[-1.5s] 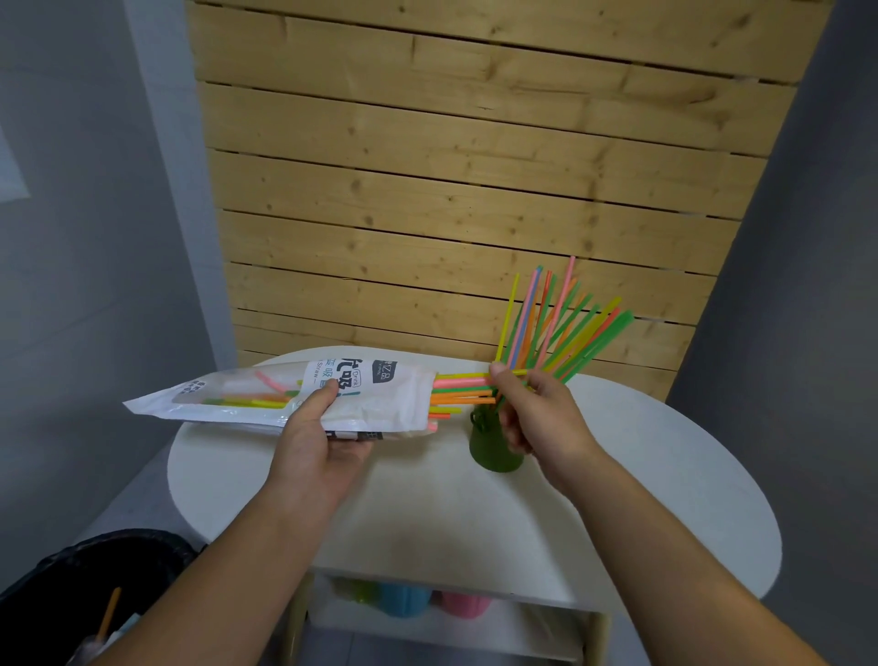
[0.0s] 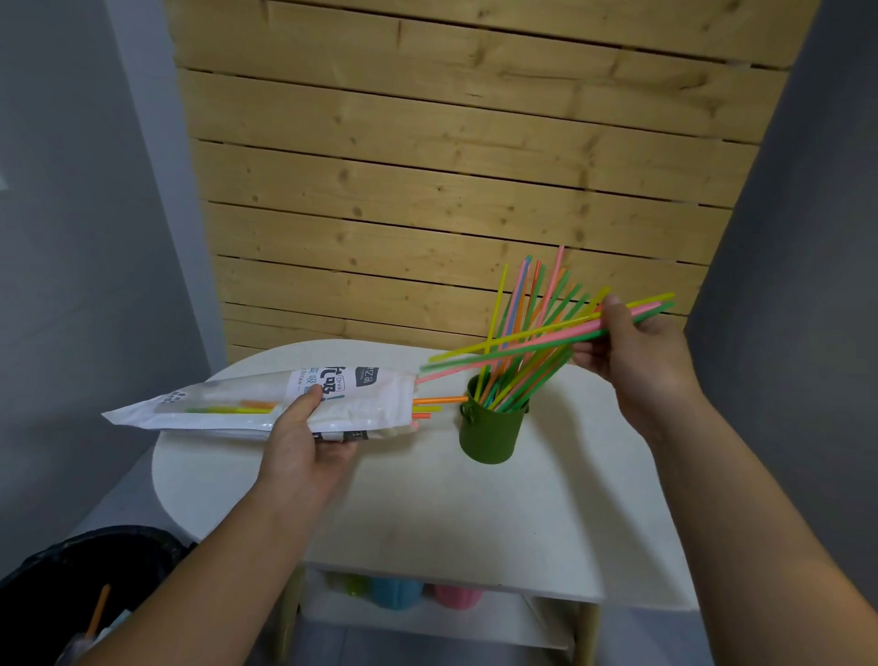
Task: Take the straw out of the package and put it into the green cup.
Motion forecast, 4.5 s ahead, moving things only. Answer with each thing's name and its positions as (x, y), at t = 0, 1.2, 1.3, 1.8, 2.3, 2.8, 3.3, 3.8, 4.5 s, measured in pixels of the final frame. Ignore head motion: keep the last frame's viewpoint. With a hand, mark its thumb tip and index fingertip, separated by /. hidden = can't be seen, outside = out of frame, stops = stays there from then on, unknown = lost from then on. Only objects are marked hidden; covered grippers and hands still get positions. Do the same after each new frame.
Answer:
white plastic straw package: (277, 402) (305, 398) (307, 398) (298, 393) (284, 395) (314, 399) (331, 402) (327, 404) (306, 407)
bunch of yellow, green and pink straws: (546, 336) (567, 349) (553, 355) (537, 369) (572, 376) (630, 382) (669, 385) (675, 388) (567, 339)
bunch of orange and yellow straws: (421, 404) (444, 409) (445, 409) (438, 396) (425, 393) (456, 409) (470, 415) (468, 418) (445, 426)
left hand: (336, 382)/(336, 373) (362, 383)/(362, 373) (363, 382)/(363, 373) (354, 376)/(354, 368) (340, 377)/(340, 366) (373, 384)/(374, 375) (387, 388)/(384, 380) (386, 388)/(385, 381) (363, 393)/(363, 385)
right hand: (612, 294)/(584, 321) (632, 312)/(603, 337) (615, 323)/(586, 345) (594, 356)/(575, 373) (630, 369)/(617, 385) (699, 375)/(682, 386) (745, 384)/(722, 393) (746, 369)/(717, 386) (585, 298)/(579, 331)

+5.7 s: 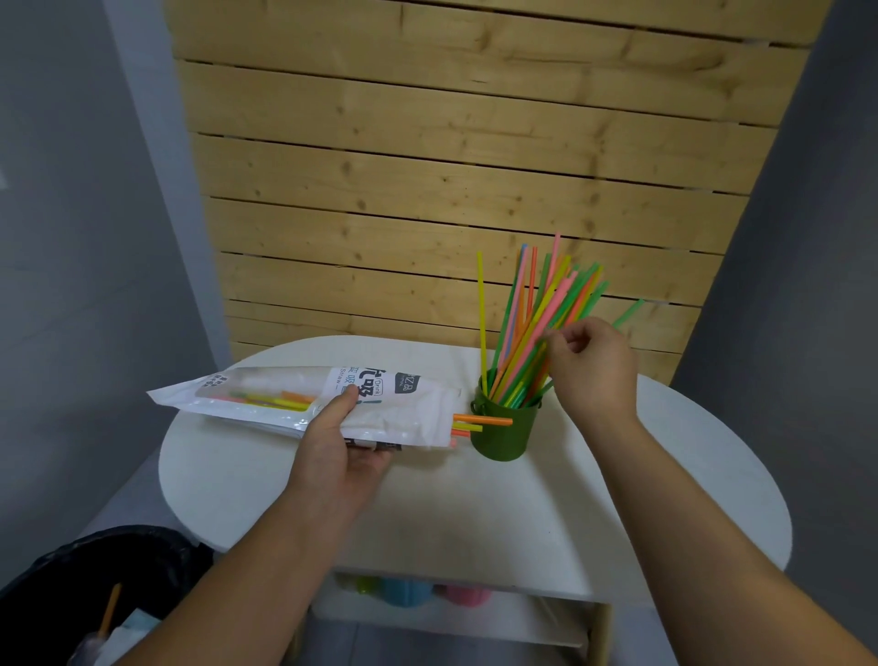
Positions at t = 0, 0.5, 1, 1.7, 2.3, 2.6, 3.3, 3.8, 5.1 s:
white plastic straw package: (314, 402) (307, 385) (299, 388) (310, 391) (311, 404) (312, 405) (310, 388) (329, 322) (300, 386)
bunch of yellow, green and pink straws: (532, 336) (556, 335) stops
bunch of orange and yellow straws: (460, 422) (464, 405) (454, 383) (478, 371) (626, 333) (578, 357) (595, 364) stops
bunch of coral, pink and green straws: hidden hidden hidden hidden hidden hidden (284, 381) (325, 310) (454, 390)
left hand: (373, 385)/(373, 376) (367, 365)/(367, 357) (360, 370)/(358, 359) (370, 374)/(366, 362) (370, 389)/(369, 377) (371, 389)/(369, 374) (375, 375)/(375, 363) (408, 359)/(397, 332) (365, 374)/(361, 363)
right hand: (550, 325)/(557, 346) (478, 374)/(480, 403) (510, 369)/(506, 375) (511, 351)/(500, 360) (623, 297)/(608, 324) (553, 334)/(553, 356) (551, 359)/(554, 426) (496, 391)/(447, 392) (485, 362)/(489, 395)

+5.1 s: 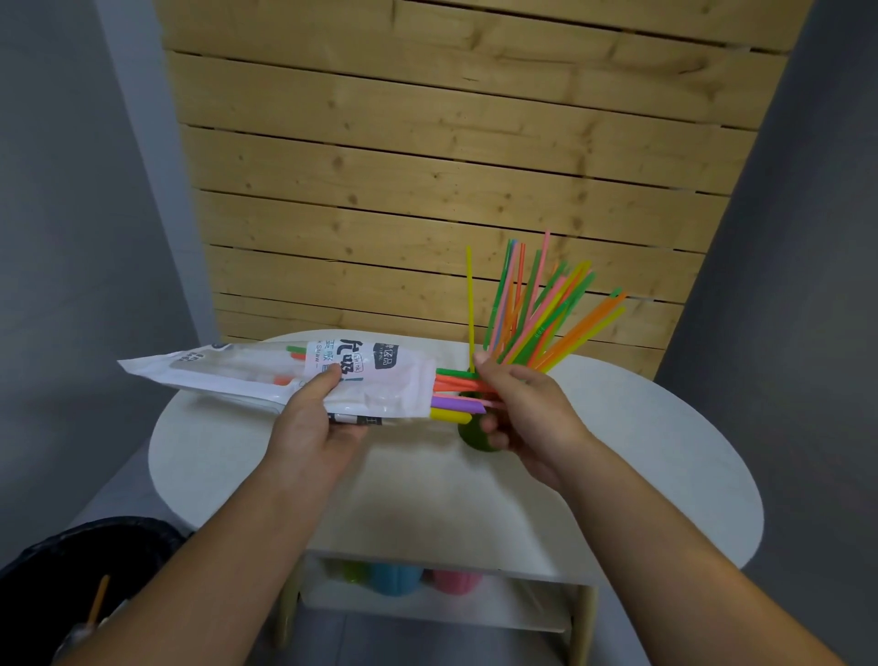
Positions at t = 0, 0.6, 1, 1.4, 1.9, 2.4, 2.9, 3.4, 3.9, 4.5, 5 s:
white plastic straw package: (291, 376) (304, 378) (306, 378) (305, 380) (294, 388) (305, 391) (306, 392) (301, 393) (296, 382) (302, 368) (303, 376)
bunch of coral, pink and green straws: (442, 380) (454, 361) (456, 359) (462, 356) (543, 334) (628, 325) (579, 348) (549, 356) (567, 350) stops
bunch of purple, pink and green straws: (442, 404) (447, 405) (446, 404) (445, 402) (436, 395) (446, 409) (448, 416) (444, 420) (445, 407) (460, 400) (455, 379)
left hand: (355, 365)/(351, 355) (364, 366)/(360, 354) (364, 368)/(360, 353) (363, 367)/(361, 356) (355, 373)/(355, 363) (362, 378)/(364, 369) (363, 381)/(363, 370) (357, 378)/(358, 365) (357, 370)/(357, 357) (365, 356)/(368, 345) (360, 364)/(358, 352)
right hand: (472, 353)/(475, 386) (508, 338)/(513, 354) (498, 334)/(493, 333) (523, 327)/(503, 342) (613, 294)/(592, 312) (697, 277)/(678, 301) (594, 292)/(590, 326) (550, 324)/(548, 349) (531, 360)/(567, 381) (477, 390)/(471, 411) (504, 364)/(496, 385)

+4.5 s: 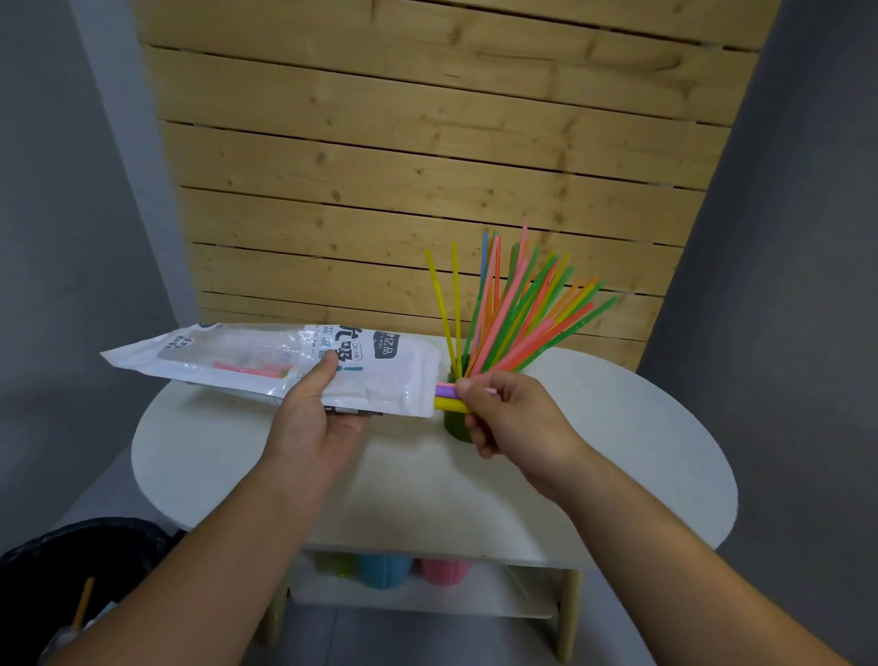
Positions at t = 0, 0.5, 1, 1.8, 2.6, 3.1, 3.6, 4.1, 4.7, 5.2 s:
white plastic straw package: (285, 363) (287, 371) (308, 379) (292, 377) (291, 386) (289, 388) (293, 386) (310, 381) stops
bunch of purple, pink and green straws: (443, 391) (438, 372) (447, 372) (459, 359) (527, 357) (578, 352) (595, 359) (569, 363) (554, 364) (545, 367)
multicolored bunch with a thick yellow straw: (446, 405) (439, 410) (446, 426) (439, 410) (440, 410) (443, 411) (446, 406) (458, 415) (462, 422) (455, 421)
left hand: (348, 350)/(352, 339) (344, 358)/(342, 347) (358, 367)/(357, 355) (346, 366)/(346, 356) (345, 372)/(348, 363) (347, 375)/(347, 367) (349, 371)/(351, 362) (370, 368)/(369, 357) (377, 372)/(373, 357) (377, 377)/(372, 364)
right hand: (460, 381)/(454, 402) (486, 355)/(478, 376) (470, 352)/(466, 357) (490, 342)/(469, 355) (552, 341)/(536, 348) (608, 334)/(592, 343) (629, 343)/(614, 351) (599, 347)/(581, 353) (578, 350)/(562, 352) (570, 353)/(555, 356)

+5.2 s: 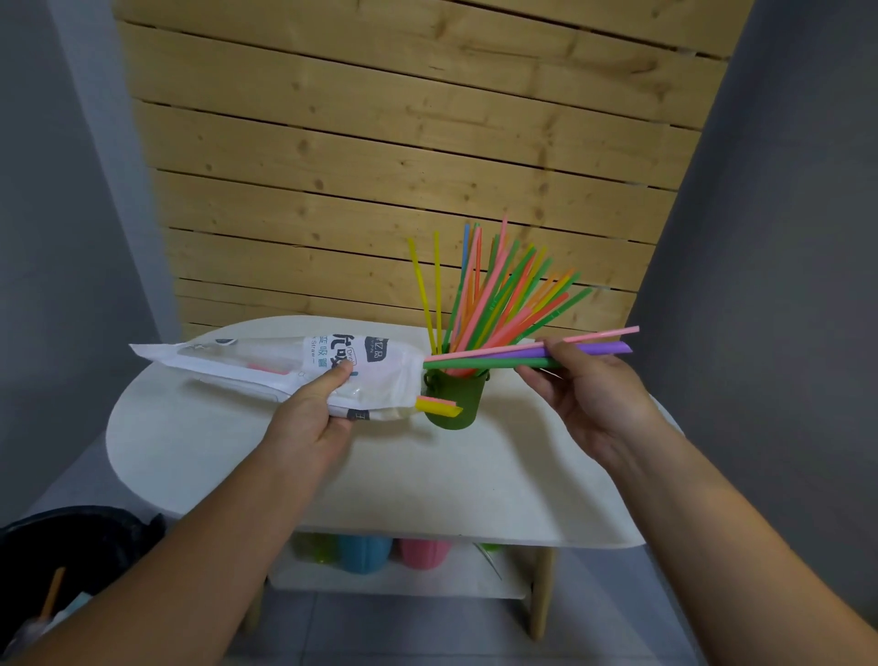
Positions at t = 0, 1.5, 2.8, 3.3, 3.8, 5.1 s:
white plastic straw package: (291, 368) (181, 392) (196, 384) (194, 380) (197, 362) (335, 291)
bunch of purple, pink and green straws: (521, 353) (545, 336) (482, 342) (486, 330) stops
multicolored bunch with a thick yellow straw: (435, 406) (355, 381) (365, 387) (366, 390) (370, 415) (353, 326)
left hand: (358, 363)/(353, 351) (270, 364)/(258, 357) (279, 362)/(269, 356) (280, 359)/(273, 350) (283, 360)/(277, 346) (395, 377)/(386, 326)
right hand: (545, 341)/(531, 344) (566, 315)/(554, 320) (493, 317)/(511, 320) (574, 305)/(580, 286) (506, 358)/(483, 376) (437, 398)/(389, 388)

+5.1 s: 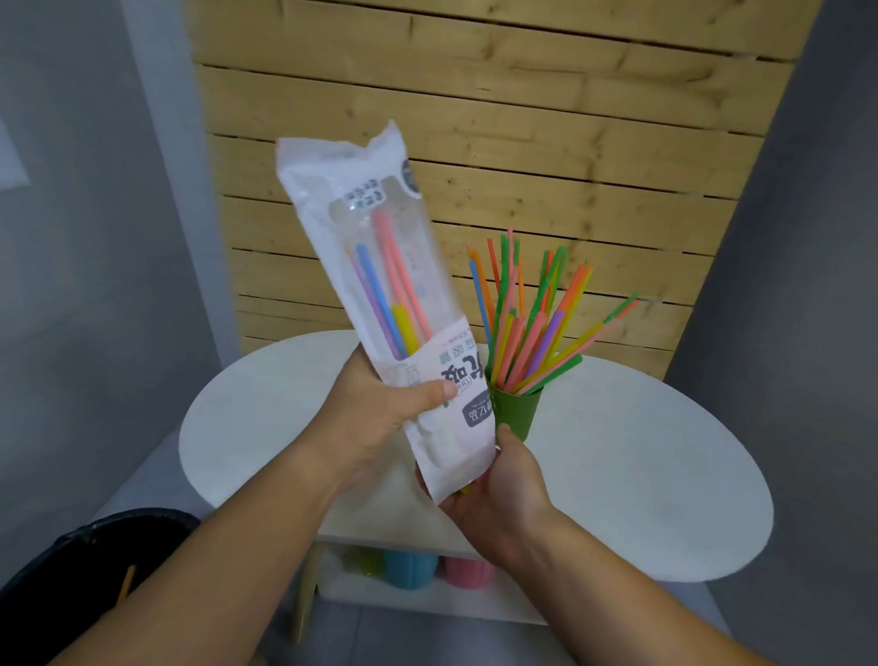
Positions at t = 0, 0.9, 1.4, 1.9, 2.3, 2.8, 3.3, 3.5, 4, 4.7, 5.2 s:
white plastic straw package: (394, 309) (308, 339) (345, 373) (355, 387) (354, 381) (359, 386) (346, 384) (352, 379) (350, 387) (330, 390) (335, 391)
multicolored bunch with a thick yellow straw: (410, 343) (460, 406) (486, 391) (502, 383) (501, 381) (525, 388) (517, 386) (522, 387) (576, 388) (675, 364) (623, 339)
left hand: (453, 395)/(444, 344) (380, 358)/(377, 340) (406, 372)/(398, 357) (415, 380)/(405, 366) (415, 375)/(402, 359) (416, 382)/(406, 365) (409, 377)/(397, 365) (414, 378)/(402, 363) (408, 375)/(399, 367) (394, 373)/(384, 367) (397, 376)/(388, 365)
right hand: (492, 416)/(443, 405) (477, 393)/(473, 400) (502, 378)/(497, 375) (487, 379)/(488, 388) (517, 363)/(496, 381) (548, 373)/(535, 380) (517, 382)/(516, 361) (529, 371)/(521, 366) (587, 365)/(579, 368) (682, 342)/(678, 348) (619, 315)/(620, 328)

